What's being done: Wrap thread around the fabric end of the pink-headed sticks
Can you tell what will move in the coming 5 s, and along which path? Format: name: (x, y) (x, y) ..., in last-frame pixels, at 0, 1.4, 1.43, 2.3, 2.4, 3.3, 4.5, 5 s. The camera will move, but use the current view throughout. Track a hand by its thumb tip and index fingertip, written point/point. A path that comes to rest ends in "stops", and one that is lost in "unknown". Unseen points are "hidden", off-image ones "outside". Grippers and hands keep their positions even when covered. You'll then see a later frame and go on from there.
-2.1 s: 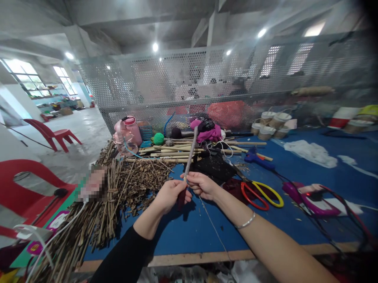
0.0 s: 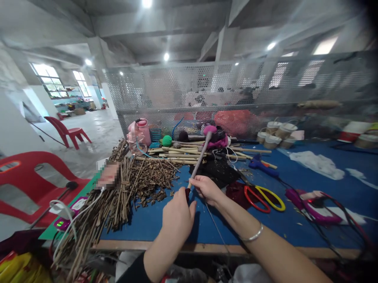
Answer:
gray thread: (215, 226) (221, 232) (221, 233) (218, 228) (218, 226) (218, 218) stops
left hand: (195, 201)/(188, 193) (186, 196)/(203, 209) (185, 197)/(206, 212) (200, 193)/(194, 201) (198, 187)/(198, 196) (198, 181)/(199, 186) stops
right hand: (188, 179)/(193, 184) (192, 185)/(196, 190) (193, 185)/(196, 189) (191, 180)/(195, 185) (193, 176)/(195, 182) stops

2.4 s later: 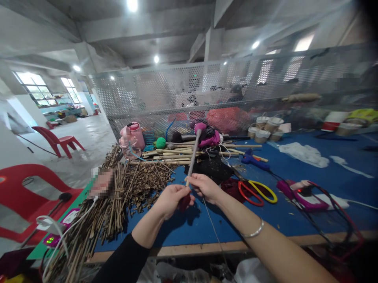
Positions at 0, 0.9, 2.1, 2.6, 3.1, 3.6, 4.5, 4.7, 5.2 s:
gray thread: (213, 225) (213, 216) (215, 220) (215, 219) (215, 220) (216, 218) stops
left hand: (192, 187)/(192, 196) (191, 181)/(193, 186) (192, 179)/(195, 188) (191, 180)/(192, 187) (191, 181)/(192, 187) (192, 184)/(188, 191) (193, 181)/(194, 188) (194, 183)/(192, 190) (192, 180)/(192, 186)

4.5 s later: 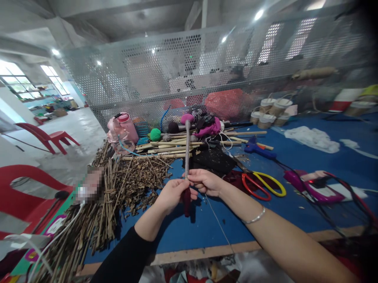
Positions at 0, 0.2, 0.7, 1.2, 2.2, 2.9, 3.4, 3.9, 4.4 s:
left hand: (191, 180)/(193, 186) (193, 182)/(190, 189) (191, 179)/(191, 185) (189, 178)/(189, 185) (190, 180)/(189, 187) (193, 182)/(192, 187) (191, 180)/(190, 185) (192, 181)/(189, 183) (189, 178)/(186, 178)

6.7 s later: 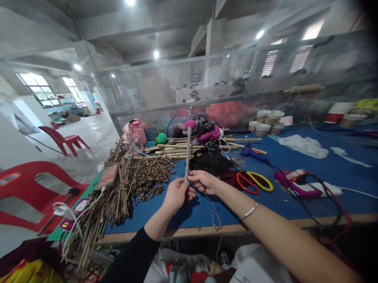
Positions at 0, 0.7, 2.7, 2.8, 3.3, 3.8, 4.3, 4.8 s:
pink-headed stick with gray wrapping and maroon fabric end: (187, 164) (191, 166) (187, 166) (187, 166) (188, 170) (188, 173) (190, 170) (204, 134)
gray thread: (214, 211) (214, 215) (204, 211) (204, 211) (205, 212) (207, 212) (206, 204) (218, 194)
left hand: (191, 179)/(191, 183) (190, 190)/(189, 193) (185, 187)/(189, 188) (185, 186)/(188, 186) (192, 184)/(188, 179) (189, 187)/(182, 181) (192, 187)/(178, 173) (193, 165)/(193, 161)
right hand: (187, 178)/(190, 178) (186, 184)/(189, 185) (187, 186)/(182, 176) (190, 186)/(187, 180) (188, 185)/(187, 185) (188, 185)/(184, 185) (187, 180)/(185, 181) (191, 161)/(191, 161)

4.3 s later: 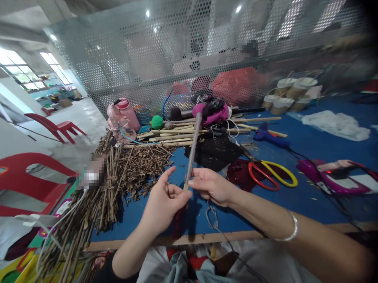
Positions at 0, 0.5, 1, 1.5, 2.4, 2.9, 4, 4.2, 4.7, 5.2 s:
pink-headed stick with gray wrapping and maroon fabric end: (190, 167) (211, 115) (197, 121) (199, 124) (201, 127) (203, 131) (206, 121) (202, 120) (204, 123) (202, 137)
gray thread: (213, 218) (229, 202) (223, 192) (228, 196) (223, 195) (223, 196) (230, 200) (231, 201) (225, 199) (227, 202)
left hand: (193, 194)/(175, 170) (195, 161)/(194, 155) (192, 161)/(193, 164) (192, 162)/(195, 171) (200, 170)/(195, 169) (199, 168)/(199, 170) (193, 166)/(198, 165) (190, 165)/(195, 165) (192, 165)/(182, 149) (198, 174)/(193, 168)
right hand: (187, 184)/(184, 182) (192, 155)/(192, 154) (195, 159)/(195, 166) (195, 162)/(198, 171) (194, 165)/(192, 164) (192, 162)/(193, 162) (197, 168)/(194, 172) (197, 166)/(196, 173) (195, 164)/(192, 159) (192, 164)/(192, 163)

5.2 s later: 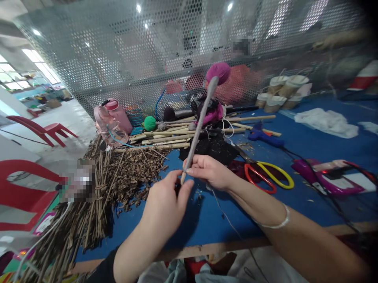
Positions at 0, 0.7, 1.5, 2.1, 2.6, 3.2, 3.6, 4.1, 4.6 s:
pink-headed stick with gray wrapping and maroon fabric end: (196, 140) (193, 162) (185, 156) (183, 162) (184, 164) (182, 168) (183, 168) (184, 172) (181, 174)
gray thread: (224, 214) (221, 243) (225, 233) (225, 236) (226, 237) (228, 242) (228, 241) (226, 245) (225, 254)
left hand: (191, 182)/(186, 174) (190, 205)/(188, 199) (187, 186)/(186, 194) (182, 187)/(187, 191) (183, 186)/(188, 192) (180, 192)/(183, 200) (186, 201)/(180, 207) (185, 200)/(188, 208) (178, 206)/(185, 206)
right hand: (185, 171)/(185, 169) (183, 190)/(188, 190) (180, 178)/(184, 180) (182, 181)/(179, 181) (183, 181)/(177, 183) (182, 186)/(175, 184) (178, 187)/(184, 191) (179, 190)/(182, 194) (180, 190)/(174, 188)

